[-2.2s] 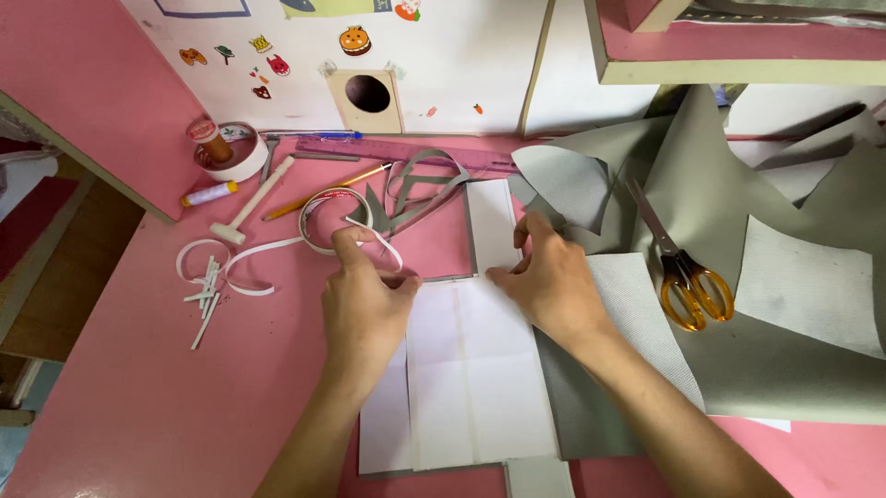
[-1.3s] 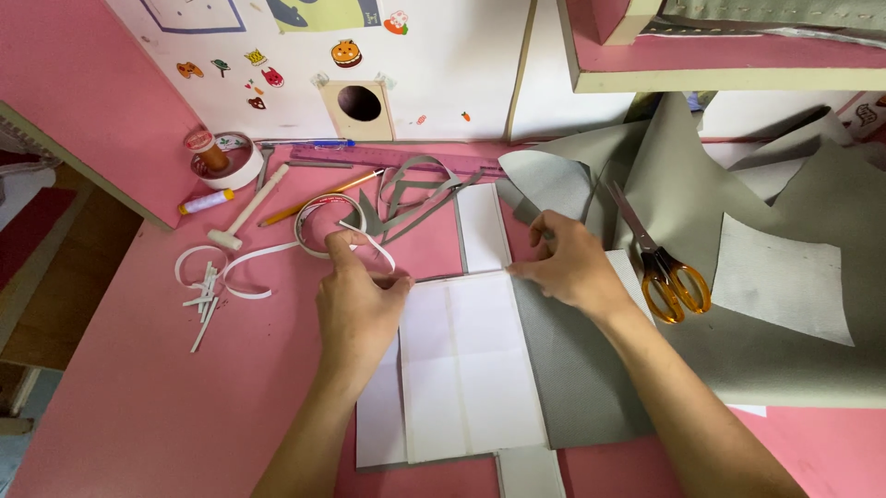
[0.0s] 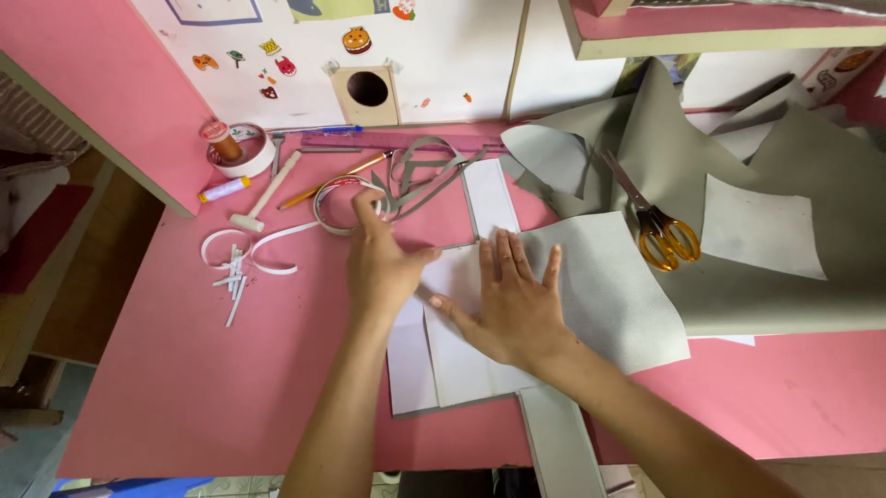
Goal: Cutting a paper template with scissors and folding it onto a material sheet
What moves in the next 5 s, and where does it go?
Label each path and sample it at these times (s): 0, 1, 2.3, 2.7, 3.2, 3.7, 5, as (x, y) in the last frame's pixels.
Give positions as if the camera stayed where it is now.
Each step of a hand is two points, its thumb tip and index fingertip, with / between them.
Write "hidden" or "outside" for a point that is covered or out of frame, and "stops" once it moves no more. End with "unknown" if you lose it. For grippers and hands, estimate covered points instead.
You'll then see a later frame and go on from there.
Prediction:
short white tape strip: (379, 205) (375, 210) (543, 396) (519, 414) (510, 415) (509, 421) (511, 428)
left hand: (438, 254)/(382, 196) (390, 213)/(360, 189) (480, 370)/(486, 365) (456, 418)/(437, 372) (452, 421)/(432, 372) (453, 423)/(435, 376) (455, 429)/(444, 382)
right hand: (436, 301)/(485, 246) (518, 242)/(517, 223) (593, 378)/(575, 371) (560, 388)/(566, 345) (553, 390)/(558, 339) (554, 400)/(557, 345) (552, 396)/(554, 348)

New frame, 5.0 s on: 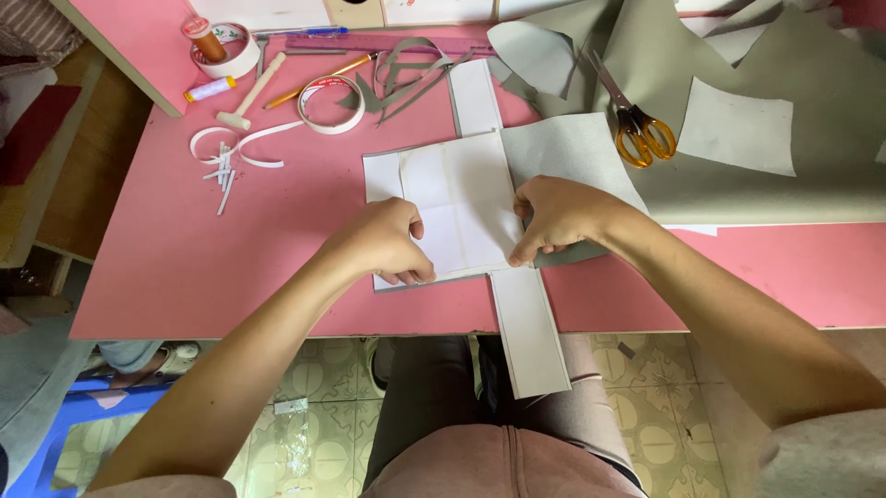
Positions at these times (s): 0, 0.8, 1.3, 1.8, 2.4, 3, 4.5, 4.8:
left hand: (423, 279)/(417, 246) (421, 282)/(417, 249) (459, 266)/(416, 246) (478, 276)/(416, 235) (423, 255)/(387, 244) (471, 269)/(433, 219) (537, 255)/(529, 228) (540, 256)/(535, 228)
right hand: (517, 264)/(523, 227) (530, 261)/(546, 237) (495, 309)/(486, 261) (494, 308)/(495, 264) (521, 278)/(508, 237) (550, 245)/(541, 227) (558, 250)/(547, 233) (560, 244)/(559, 219)

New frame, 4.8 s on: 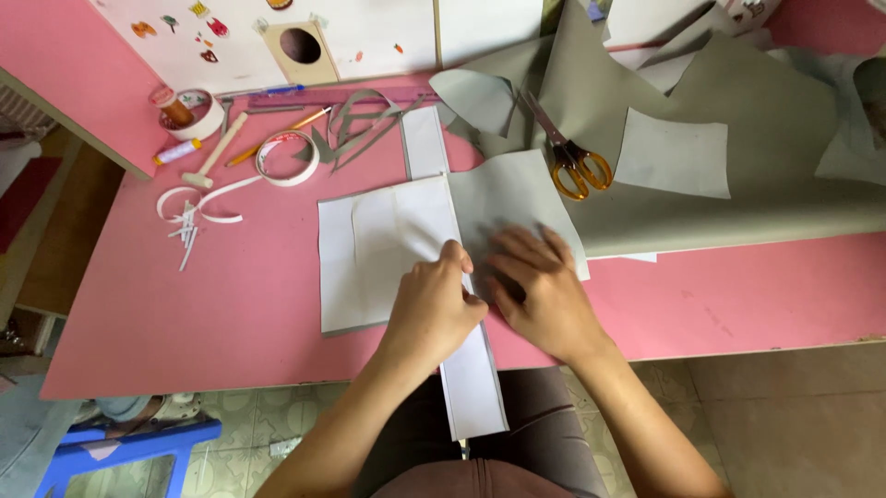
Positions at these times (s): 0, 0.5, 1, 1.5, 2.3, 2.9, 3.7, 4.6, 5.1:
left hand: (468, 298)/(464, 271) (445, 296)/(431, 266) (171, 222)/(174, 234) (257, 154)/(260, 144) (430, 172)/(420, 152) (441, 176)/(434, 168) (449, 176)/(444, 177) (460, 177)/(450, 173) (443, 183)/(435, 173)
right hand: (487, 285)/(485, 261) (511, 251)/(558, 208) (511, 253)/(548, 215) (515, 251)/(545, 217) (519, 250)/(546, 221) (520, 250)/(546, 221) (526, 252)/(552, 222) (529, 252)/(556, 220) (529, 257)/(551, 227)

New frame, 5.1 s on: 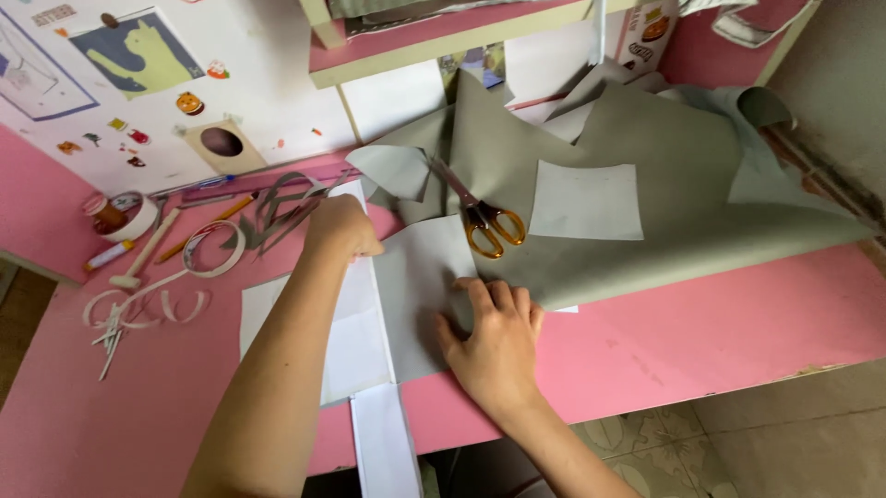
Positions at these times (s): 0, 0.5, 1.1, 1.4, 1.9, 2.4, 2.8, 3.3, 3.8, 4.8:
left hand: (360, 255)/(354, 245) (361, 255)/(352, 251) (360, 250)/(350, 231) (360, 256)/(357, 251) (364, 268)/(348, 238) (371, 251)/(367, 237) (357, 260)/(347, 242) (359, 259)/(357, 246) (348, 257)/(347, 250) (107, 293)/(102, 265)
right hand: (440, 325)/(459, 291) (438, 321)/(458, 290) (439, 321)/(457, 295) (436, 322)/(454, 298) (430, 327)/(449, 301) (423, 319)/(447, 297) (426, 318)/(446, 295) (421, 318)/(444, 296) (422, 317)/(446, 299) (451, 322)/(451, 307)

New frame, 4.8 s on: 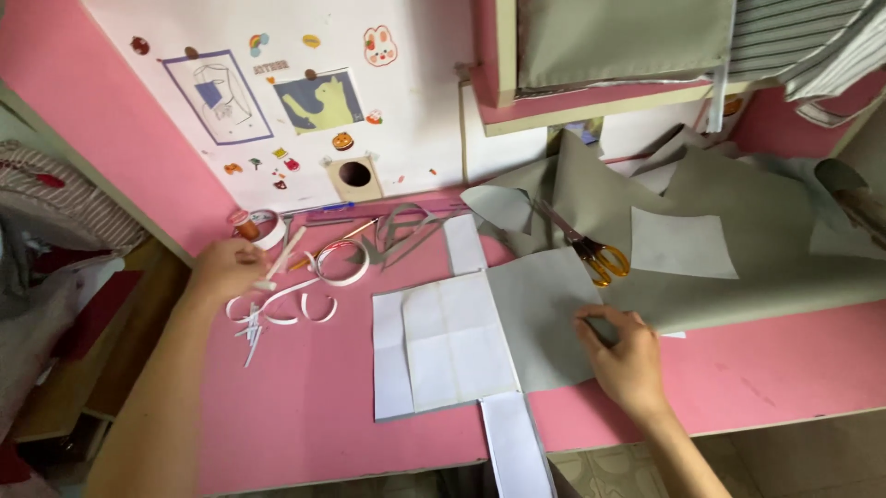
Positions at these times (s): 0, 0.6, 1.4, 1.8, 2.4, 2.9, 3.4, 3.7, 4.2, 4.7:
white paper template joined to grey material: (486, 333) (443, 383) (398, 343) (395, 343) (401, 337) (404, 335) (407, 346) (400, 350) stops
left hand: (271, 284)/(269, 261) (368, 312)/(352, 303) (375, 260)/(369, 266) (287, 259)/(329, 260) (428, 331)/(453, 314) (429, 333)/(457, 315) (423, 339)/(456, 322) (394, 353)/(434, 340) (305, 396)/(362, 395) (409, 342)/(437, 312)
right hand: (579, 328)/(576, 316) (509, 496)/(517, 439) (427, 427)/(430, 353) (437, 402)/(446, 343) (501, 391)/(495, 352) (507, 398)/(518, 336) (509, 406)/(522, 329) (512, 408)/(519, 331) (512, 410)/(517, 336) (514, 410)/(516, 338)

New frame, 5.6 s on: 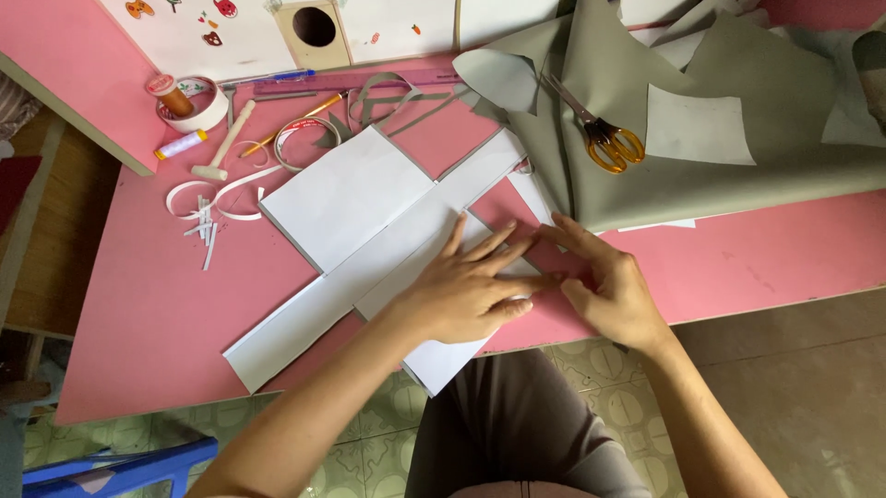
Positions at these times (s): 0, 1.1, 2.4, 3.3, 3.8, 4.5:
left hand: (525, 304)/(546, 274) (441, 275)/(462, 255) (385, 231)/(411, 204) stops
right hand: (578, 289)/(555, 217) (532, 273)/(517, 241) (402, 364)/(367, 314) (452, 390)/(430, 338) (419, 413)/(390, 327) (382, 398)/(360, 303)

